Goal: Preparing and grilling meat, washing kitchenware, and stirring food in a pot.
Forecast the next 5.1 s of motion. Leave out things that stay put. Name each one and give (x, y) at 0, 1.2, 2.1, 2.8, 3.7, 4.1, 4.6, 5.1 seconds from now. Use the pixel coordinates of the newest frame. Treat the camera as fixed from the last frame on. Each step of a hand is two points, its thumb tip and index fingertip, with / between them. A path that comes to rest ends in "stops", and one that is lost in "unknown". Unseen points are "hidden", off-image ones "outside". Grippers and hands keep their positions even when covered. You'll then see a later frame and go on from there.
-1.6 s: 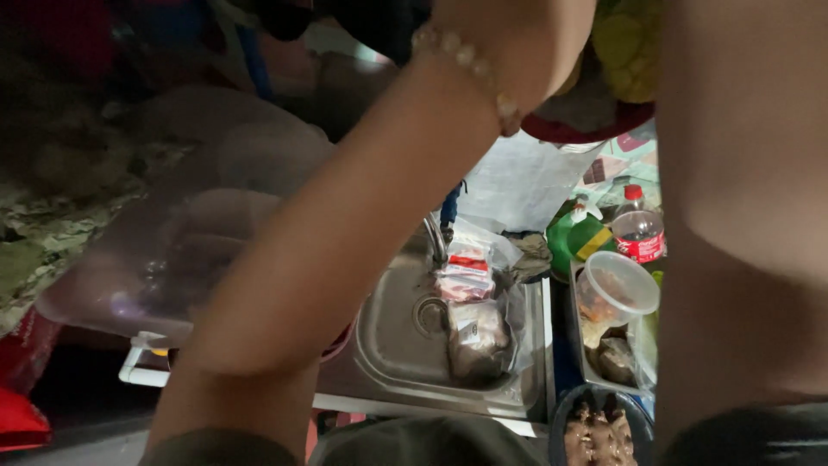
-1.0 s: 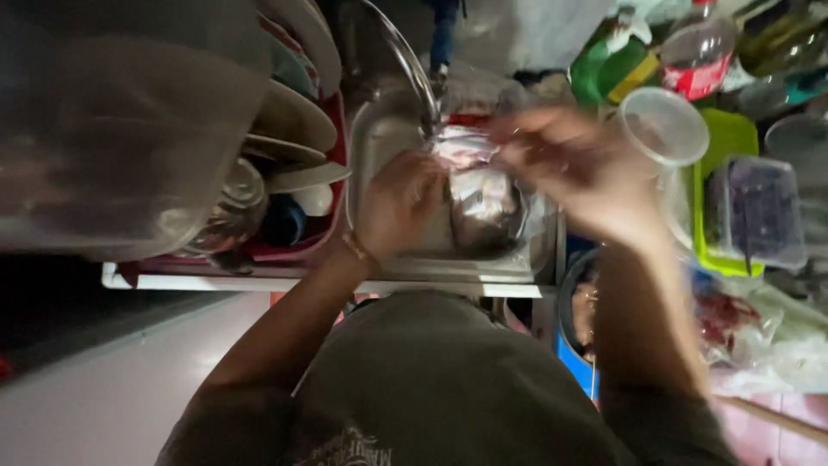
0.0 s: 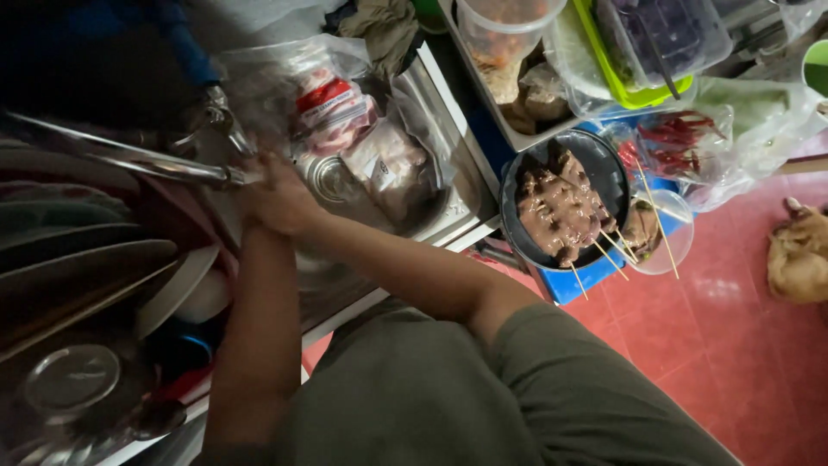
left hand: (278, 148)/(267, 139) (278, 125)/(290, 134) (249, 162)/(236, 160) (300, 172)/(287, 146) (280, 159)/(275, 158) (255, 137)/(247, 145) (237, 135)/(241, 133) (295, 160)/(265, 132)
right hand: (248, 182)/(258, 163) (297, 147)/(299, 155) outside outside (243, 159)/(249, 150) (247, 165)/(240, 157) (226, 170)/(230, 144) (261, 134)/(264, 135)

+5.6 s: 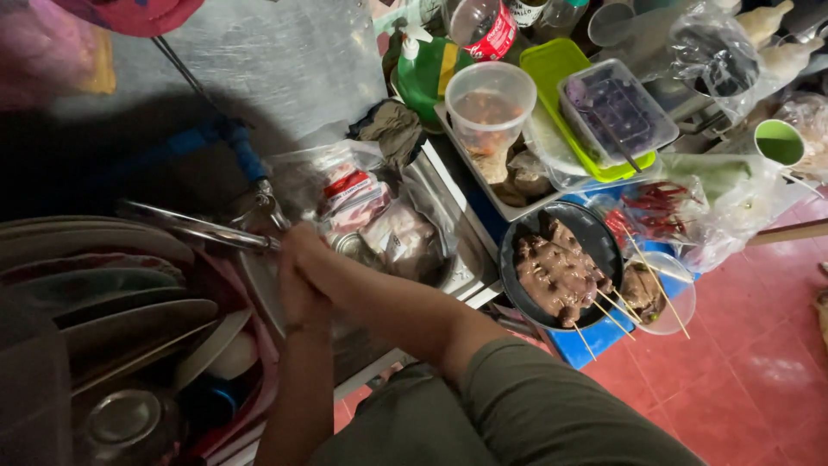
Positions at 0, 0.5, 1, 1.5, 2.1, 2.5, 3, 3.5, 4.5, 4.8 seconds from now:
left hand: (301, 252)/(289, 238) (307, 221)/(303, 219) (300, 256)/(263, 246) (297, 229)/(276, 222) (273, 231)/(254, 226) (286, 255)/(280, 234) (463, 218)/(451, 222) outside outside/(822, 146) outside/(815, 135)
right hand: (280, 234)/(279, 230) (304, 245)/(303, 250) (264, 236)/(266, 227) (311, 241)/(306, 231) (373, 294)/(378, 286) (598, 367)/(583, 325) outside outside outside outside

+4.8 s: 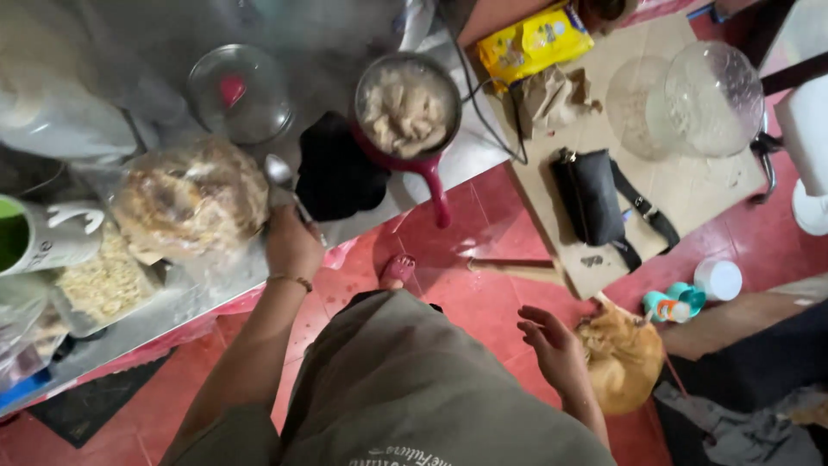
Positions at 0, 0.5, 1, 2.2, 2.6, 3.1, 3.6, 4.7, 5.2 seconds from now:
metal spoon: (286, 183) (299, 179) hidden (366, 129) (370, 125) hidden hidden (285, 169) (285, 169)
left hand: (312, 218)/(298, 203) (308, 212)/(290, 200) (387, 134)/(383, 139) (360, 127)/(362, 134) (359, 128)/(358, 134) (367, 137)/(362, 140) (379, 113)/(377, 110) (292, 223)/(286, 220) (324, 209)/(311, 199)
right hand: (526, 322)/(521, 309) (524, 227)/(515, 213) (557, 217)/(543, 207) (443, 181)/(447, 188) (444, 181)/(446, 187) (444, 179)/(445, 182) (445, 179)/(448, 183) (517, 194)/(520, 203) (553, 229)/(550, 233)

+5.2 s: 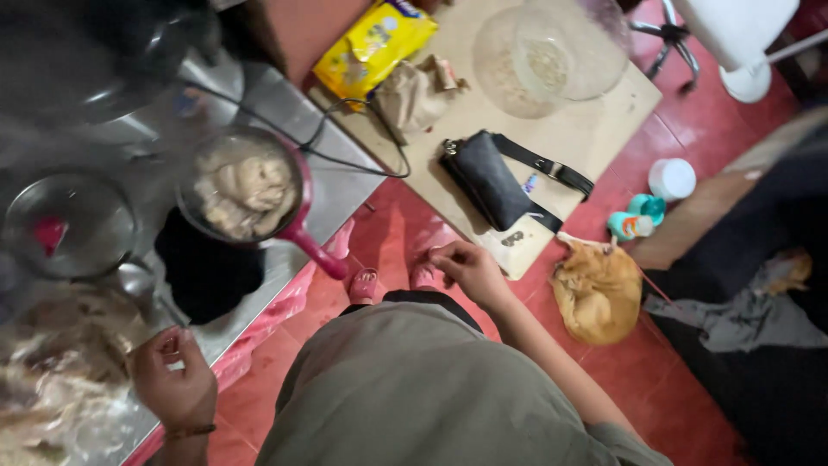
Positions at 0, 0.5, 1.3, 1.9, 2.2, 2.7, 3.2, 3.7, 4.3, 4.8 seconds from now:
left hand: (189, 334)/(172, 327) (520, 209)/(512, 201) (691, 84)/(687, 81) outside outside outside outside outside outside outside
right hand: (435, 259)/(436, 262) (641, 267)/(644, 278) (810, 134)/(782, 136) outside/(813, 159) outside outside outside outside outside outside

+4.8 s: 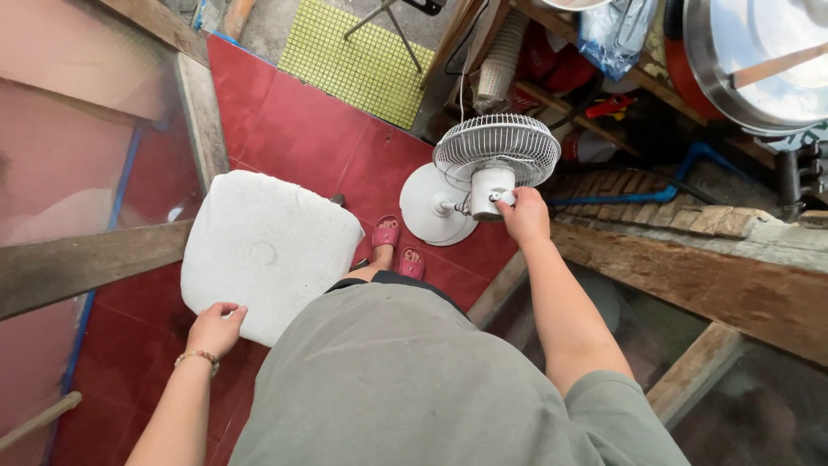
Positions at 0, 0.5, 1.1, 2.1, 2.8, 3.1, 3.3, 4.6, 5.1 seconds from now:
left hand: (243, 309)/(233, 309) (242, 328)/(233, 330) (251, 327)/(240, 327) (257, 326)/(245, 325) (254, 319)/(243, 318) (263, 302)/(253, 302) (274, 291)/(266, 292) (346, 89)/(341, 92) (321, 93)/(314, 96)
right hand: (498, 202)/(513, 192) (501, 206)/(512, 194) (502, 205)/(512, 190) (502, 207)/(511, 193) (500, 213)/(524, 198) (505, 255)/(521, 248) (505, 284)/(509, 283) (490, 216)/(491, 210) (516, 182)/(518, 181)

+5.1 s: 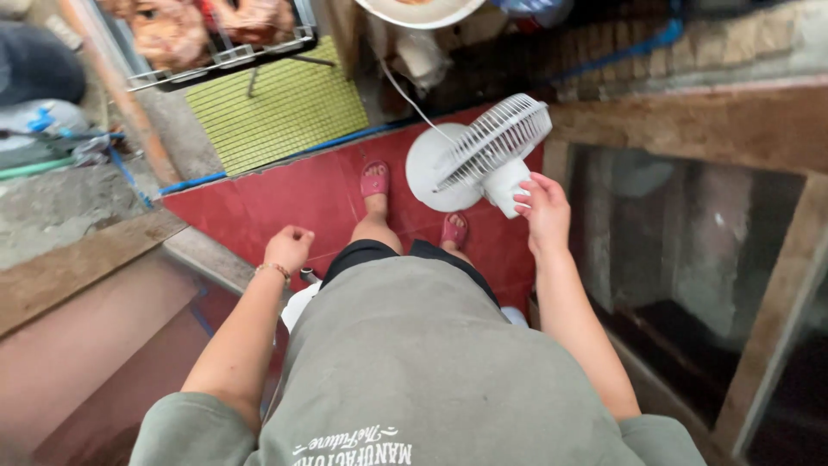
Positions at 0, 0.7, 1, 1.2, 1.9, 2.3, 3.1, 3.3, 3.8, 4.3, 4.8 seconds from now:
white electric stand fan: (499, 153) (489, 158) (496, 165) (501, 167) (519, 178) (520, 168) stops
left hand: (310, 231)/(305, 233) (267, 245)/(266, 250) (250, 253)/(248, 256) (247, 252)/(246, 256) (220, 20)/(234, 35) outside unknown
right hand: (530, 184)/(529, 176) (526, 137)/(519, 150) (521, 149)/(524, 166) (525, 156)/(526, 175) (548, 170)/(546, 180) (551, 161)/(546, 173) (561, 164)/(552, 174) stops

